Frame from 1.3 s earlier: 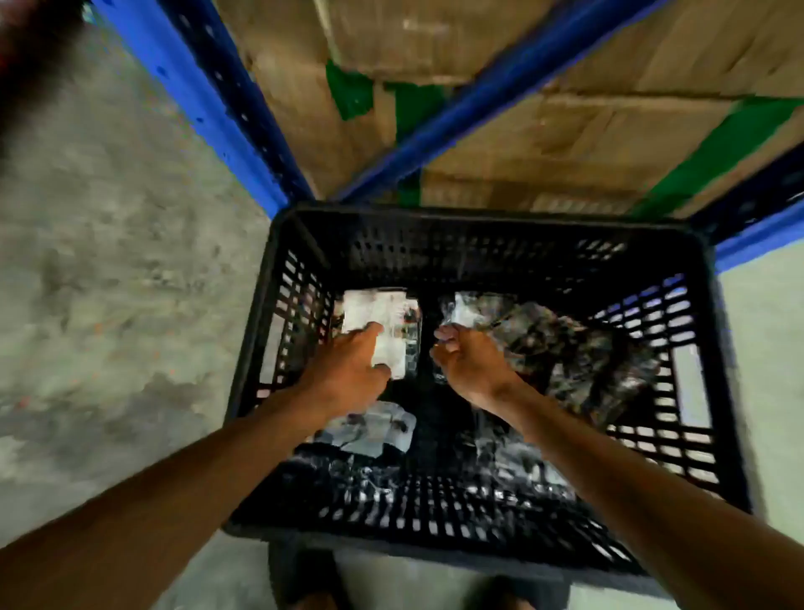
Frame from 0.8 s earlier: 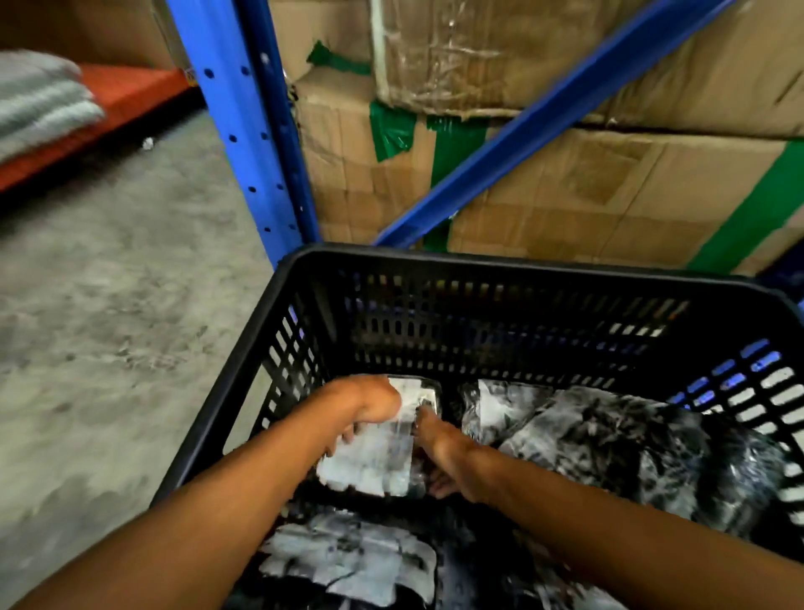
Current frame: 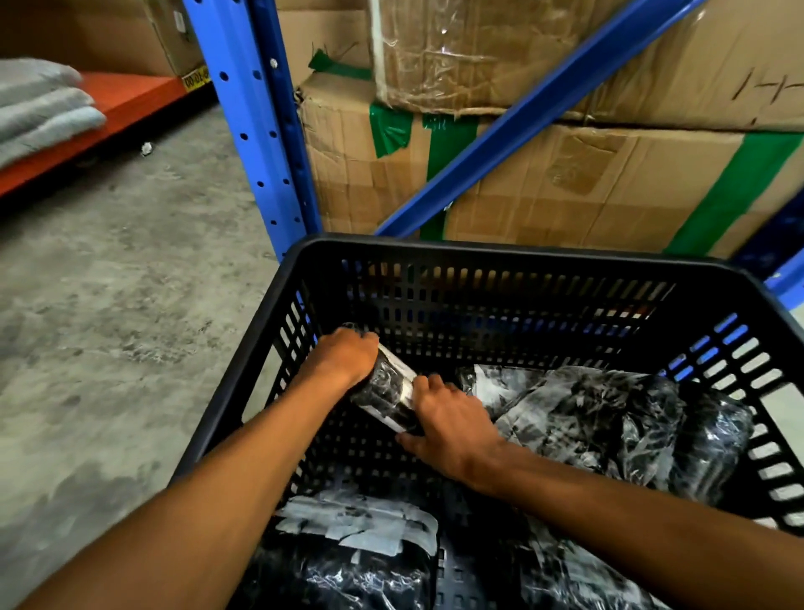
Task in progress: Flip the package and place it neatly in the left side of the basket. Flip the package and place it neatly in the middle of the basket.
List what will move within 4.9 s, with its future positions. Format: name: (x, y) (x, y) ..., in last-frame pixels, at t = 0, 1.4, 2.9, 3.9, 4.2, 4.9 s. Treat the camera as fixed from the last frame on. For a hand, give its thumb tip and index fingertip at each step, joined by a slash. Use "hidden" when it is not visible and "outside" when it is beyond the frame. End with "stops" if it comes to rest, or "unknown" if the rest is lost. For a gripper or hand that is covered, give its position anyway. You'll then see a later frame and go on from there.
small black package with white label: (383, 387) (393, 425) (379, 379) hidden hidden hidden
black package with pale white label: (352, 553) (352, 553) (406, 462) (378, 395) (362, 434) (362, 434)
large black package with shipping label: (593, 428) (593, 428) (593, 428) (555, 437) (591, 458) (516, 382)
left hand: (369, 333)/(349, 346) (345, 448)/(355, 396) (366, 436)/(361, 363) (443, 389)/(441, 352) (568, 499)/(581, 408) (513, 292)/(490, 288)
right hand: (397, 429)/(413, 381) (408, 425)/(414, 373) (427, 436)/(428, 406) (509, 401)/(469, 371) (670, 491)/(574, 398) (562, 288)/(555, 333)

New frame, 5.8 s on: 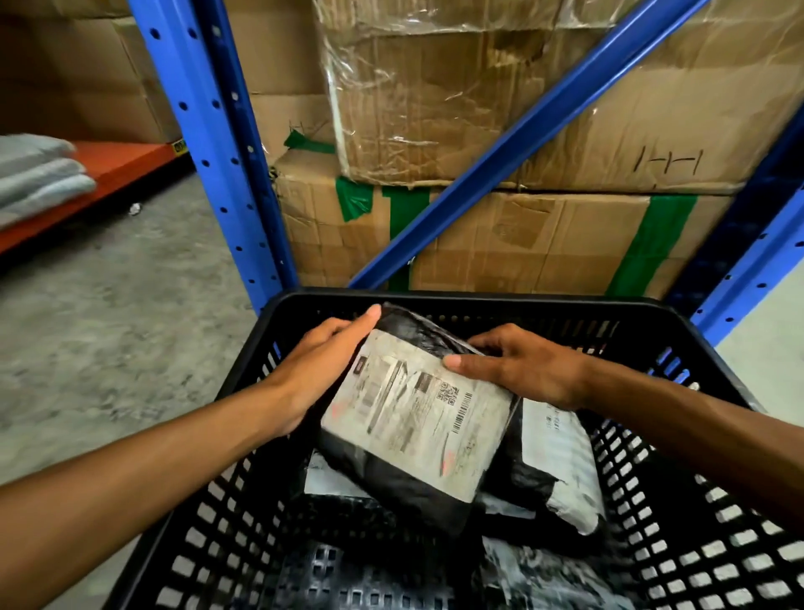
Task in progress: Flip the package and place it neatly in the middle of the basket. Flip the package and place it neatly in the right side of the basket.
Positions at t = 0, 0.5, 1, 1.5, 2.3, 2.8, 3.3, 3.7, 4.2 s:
large black package with shipping label: (412, 418) (356, 420) (367, 408) stops
black wrapped package with barcode label: (505, 506) (505, 506) (505, 506) (505, 506) (495, 431) (465, 430) (488, 403) (512, 441) (491, 464)
black package with loose white label: (553, 463) (553, 463) (548, 451) (628, 453) (665, 439) stops
left hand: (379, 306)/(381, 335) (345, 401)/(341, 398) (465, 429)/(462, 396) (438, 454)/(432, 428) (512, 504)/(484, 386) (429, 389)/(438, 372) (462, 365)/(472, 368) (487, 442)/(474, 438) (477, 485)/(454, 466)
right hand: (448, 359)/(446, 378) (388, 411)/(408, 453) (496, 464)/(510, 396) (571, 435)/(560, 428) (482, 384)/(508, 403) (494, 341)/(490, 333) (531, 397)/(531, 393) (522, 406)/(535, 406) (511, 447)/(509, 414)

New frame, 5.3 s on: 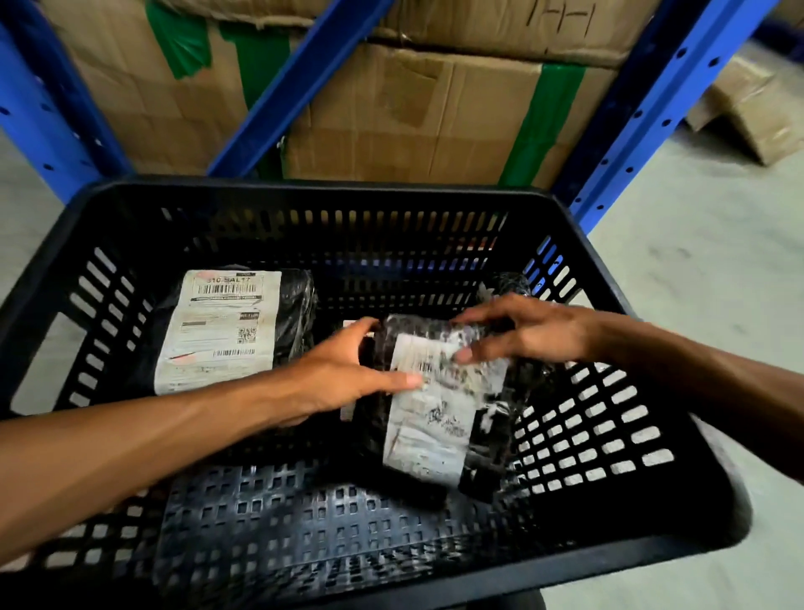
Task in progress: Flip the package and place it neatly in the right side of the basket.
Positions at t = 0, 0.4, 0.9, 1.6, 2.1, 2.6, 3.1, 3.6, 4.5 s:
shiny black package with worn label: (442, 405) (411, 348) (393, 344) (397, 352) (397, 352) (397, 352) (397, 352) (397, 352) hidden
black package with loose white label: (528, 371) (528, 371) (528, 371) (512, 359) (518, 253) (339, 284) (344, 328) (402, 286) (383, 323)
left hand: (424, 390)/(407, 333) (390, 298)/(373, 297) (386, 332)/(354, 303) (389, 380)/(388, 317) (385, 224)/(410, 292) (290, 264)/(321, 276) (376, 326)/(376, 245) (361, 286)/(315, 264) (343, 314)/(342, 268)
right hand: (451, 367)/(434, 341) (447, 293)/(448, 276) (407, 331)/(420, 304) (472, 324)/(479, 288) (443, 228)/(461, 170) (392, 230)/(397, 218) (392, 306)/(379, 230) (455, 270)/(450, 270) (429, 335)/(454, 344)

